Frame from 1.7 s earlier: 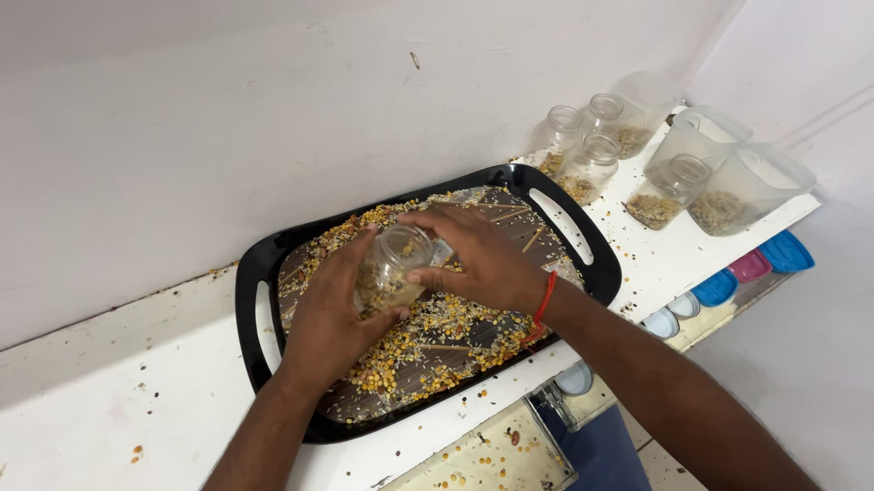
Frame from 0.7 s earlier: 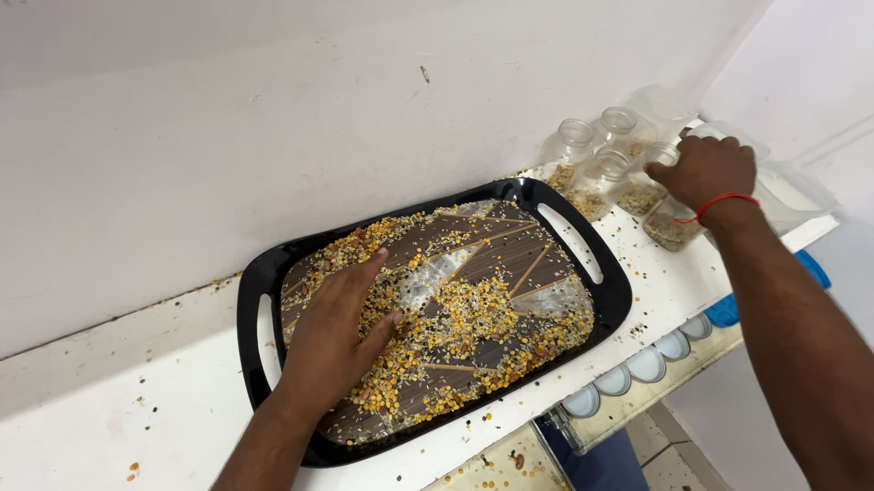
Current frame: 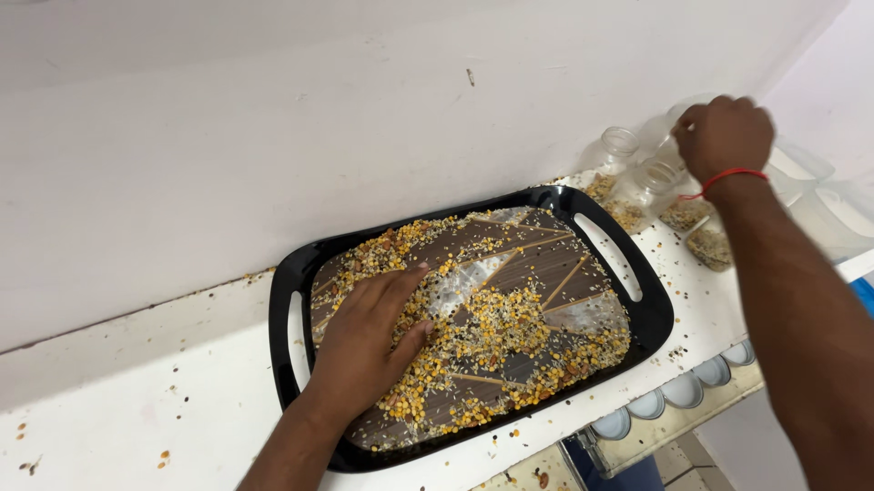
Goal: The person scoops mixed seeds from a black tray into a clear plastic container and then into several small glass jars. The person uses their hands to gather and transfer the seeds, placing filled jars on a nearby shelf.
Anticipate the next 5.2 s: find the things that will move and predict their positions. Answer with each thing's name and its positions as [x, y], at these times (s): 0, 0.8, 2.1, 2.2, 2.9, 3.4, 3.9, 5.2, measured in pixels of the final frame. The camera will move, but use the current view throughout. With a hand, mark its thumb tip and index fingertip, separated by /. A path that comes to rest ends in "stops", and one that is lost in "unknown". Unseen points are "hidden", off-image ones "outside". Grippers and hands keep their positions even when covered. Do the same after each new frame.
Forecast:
small clear jar: [669, 143] [388, 302] [382, 284] [387, 287] [395, 292] [384, 284] [401, 299] [399, 291]
left hand: [428, 327]/[424, 266] [423, 339]/[378, 238] [394, 321]/[378, 238] [397, 326]/[383, 241] [421, 333]/[375, 245] [415, 320]/[363, 236] [419, 340]/[393, 251] [423, 332]/[379, 244]
right hand: [679, 128]/[691, 132] [467, 297]/[459, 249] [439, 254]/[450, 265] [441, 240]/[454, 256] [405, 232]/[414, 236] [427, 379]/[414, 336] [464, 250]/[480, 282] [453, 345]/[441, 282]

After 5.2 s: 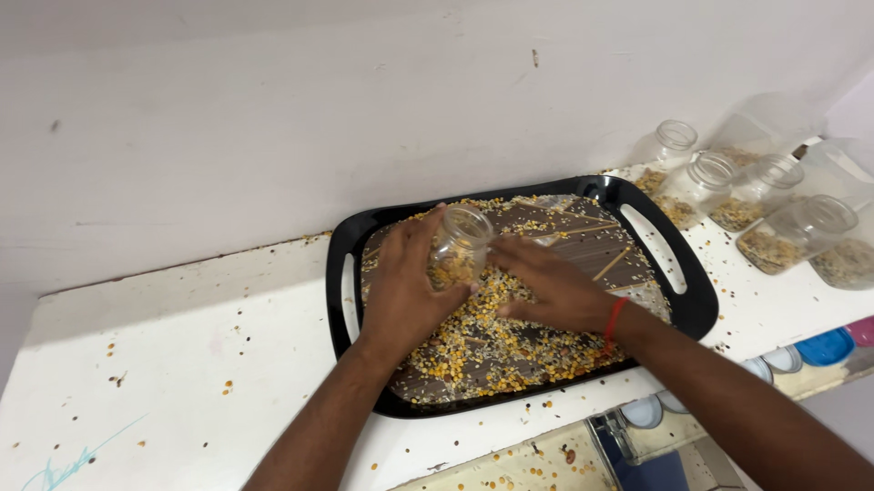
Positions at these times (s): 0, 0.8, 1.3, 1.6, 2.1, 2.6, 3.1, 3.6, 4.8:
small clear jar: [459, 248] [465, 260] [468, 260] [464, 257] [494, 270] [730, 93] [728, 142] hidden [724, 150]
small clear jar: [664, 155] [664, 155] [664, 155] [664, 155] [664, 155] [664, 155] [664, 155] [669, 148] [398, 208]
left hand: [473, 293]/[439, 207] [471, 309]/[452, 222] [477, 304]/[452, 219] [480, 300]/[448, 218] [497, 316]/[478, 227] [490, 288]/[477, 218] [490, 290]/[481, 228] [486, 289]/[484, 237] [427, 242]/[351, 174]
right hand: [498, 311]/[488, 253] [511, 235]/[524, 260] [482, 168]/[482, 203] [508, 191]/[504, 209] [494, 272]/[494, 218] [786, 68]/[824, 29] [724, 137]/[757, 113] [658, 139]/[672, 134] [416, 276]/[407, 246]

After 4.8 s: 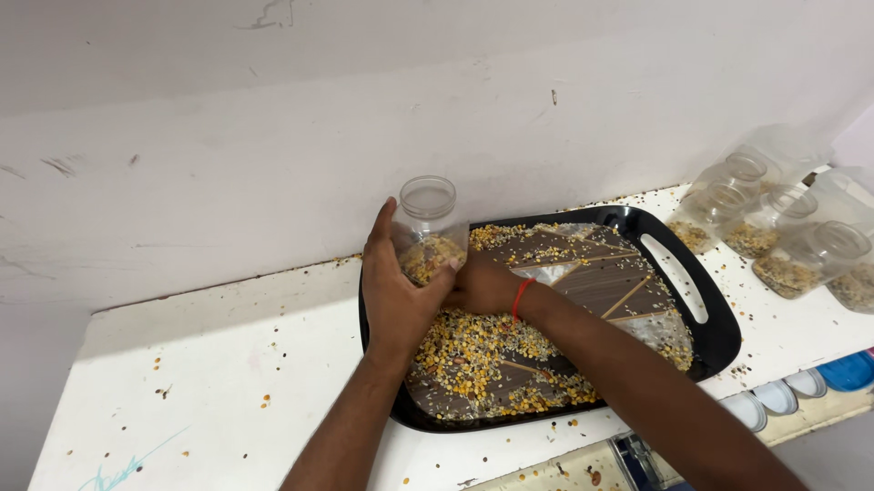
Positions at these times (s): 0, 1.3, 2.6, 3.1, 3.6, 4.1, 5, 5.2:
small clear jar: [429, 232] [496, 281] [484, 263] [491, 271] [504, 281] [503, 277] [636, 171] [686, 151]
left hand: [452, 264]/[384, 201] [493, 328]/[482, 237] [491, 303]/[453, 225] [493, 313]/[465, 232] [498, 329]/[481, 244] [494, 322]/[476, 239] [500, 296]/[482, 234] [492, 298]/[485, 244]
right hand: [438, 297]/[429, 269] [577, 217]/[579, 256] [520, 360]/[499, 296] [498, 341]/[517, 336] [529, 188]/[527, 223] [543, 208]/[538, 233] [646, 171]/[663, 139] [690, 148]/[720, 120]

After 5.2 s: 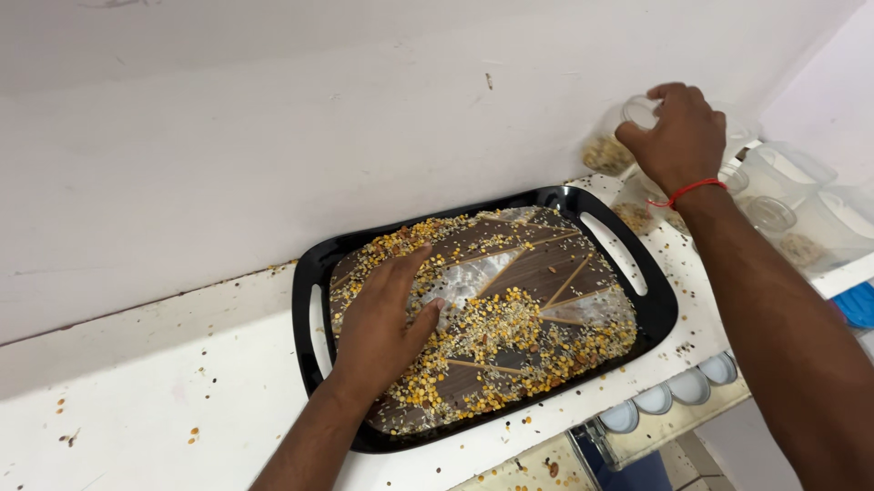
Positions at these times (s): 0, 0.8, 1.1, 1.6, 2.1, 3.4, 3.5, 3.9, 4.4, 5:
small clear jar: [621, 136] [613, 174] stops
small clear jar: [642, 205] [646, 204] [554, 249] [409, 284] [412, 275] [379, 258] [382, 259] [389, 261] [410, 270] [436, 287]
left hand: [436, 304]/[425, 247] [432, 301]/[424, 257] [457, 317]/[435, 248] [452, 316]/[396, 233] [440, 296]/[378, 223] [415, 276]/[339, 216] [415, 278]/[340, 214] [421, 281]/[353, 217] [433, 293]/[377, 222] [456, 319]/[416, 241]
right hand: [627, 131]/[654, 101] [643, 198]/[656, 162] [558, 243]/[554, 198] [548, 315]/[531, 246] [490, 272]/[485, 222] [377, 307]/[367, 290] [375, 320]/[374, 309] [445, 377]/[428, 358] [454, 406]/[429, 366] [485, 245]/[494, 274]

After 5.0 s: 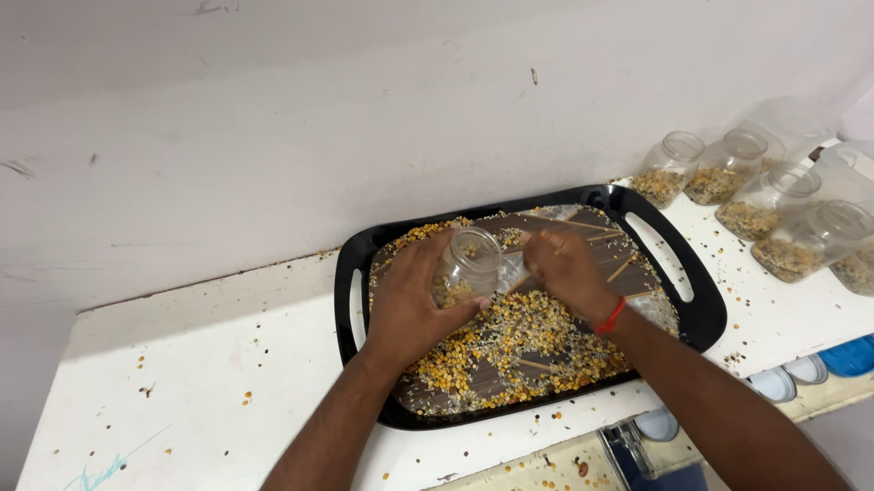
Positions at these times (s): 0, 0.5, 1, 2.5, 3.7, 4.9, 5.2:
small clear jar: [466, 269] [470, 275] [472, 279] [447, 255] [475, 275] [475, 269] [588, 215]
left hand: [488, 306]/[453, 228] [488, 316]/[458, 238] [488, 314]/[457, 239] [475, 283]/[421, 212] [489, 315]/[456, 236] [493, 303]/[461, 223] [485, 285]/[448, 215]
right hand: [523, 236]/[530, 266] [489, 177]/[489, 213] [497, 187]/[499, 215] [444, 370]/[438, 354] [475, 185]/[479, 219] [485, 331]/[490, 215] [567, 264]/[630, 163]

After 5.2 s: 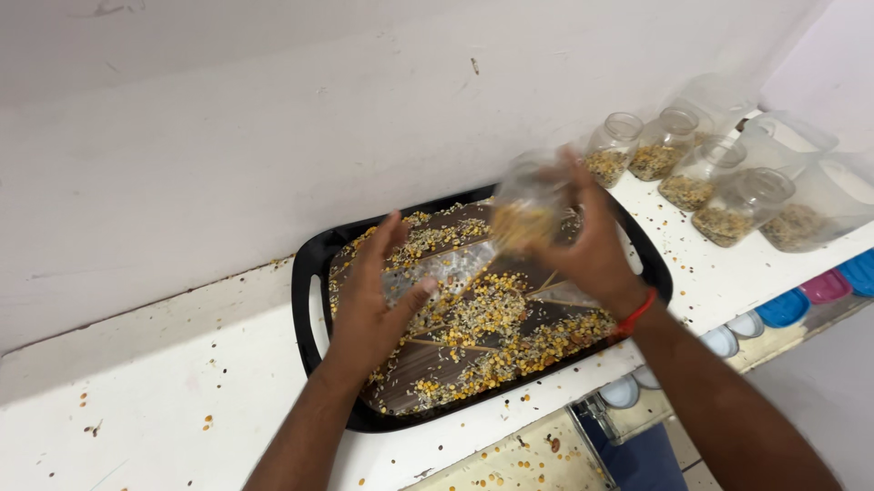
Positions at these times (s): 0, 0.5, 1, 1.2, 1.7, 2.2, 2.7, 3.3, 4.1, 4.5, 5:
black serving tray: [479, 304] [479, 304] [479, 304] [483, 291] [475, 287] [467, 269] [469, 268] [470, 267] [479, 268] [480, 269] [489, 272]
small clear jar: [530, 205] [661, 193] stops
left hand: [435, 283]/[392, 215] [349, 241]/[344, 220] [341, 257]/[290, 235] [312, 274]/[295, 246] [314, 266]/[307, 254] [291, 260]/[287, 236] [289, 262]/[287, 235] [291, 263]/[288, 228] [292, 261]/[291, 234] [295, 262]/[293, 231] [299, 270]/[299, 237]
right hand: [515, 254]/[566, 150] [637, 217]/[700, 154] [648, 257]/[652, 252] [651, 248]/[648, 244] [643, 257]/[645, 251] [632, 239]/[636, 233] [536, 203]/[552, 161] [439, 200]/[474, 148] [357, 261]/[368, 197] [340, 269]/[339, 206] [373, 333]/[341, 291]

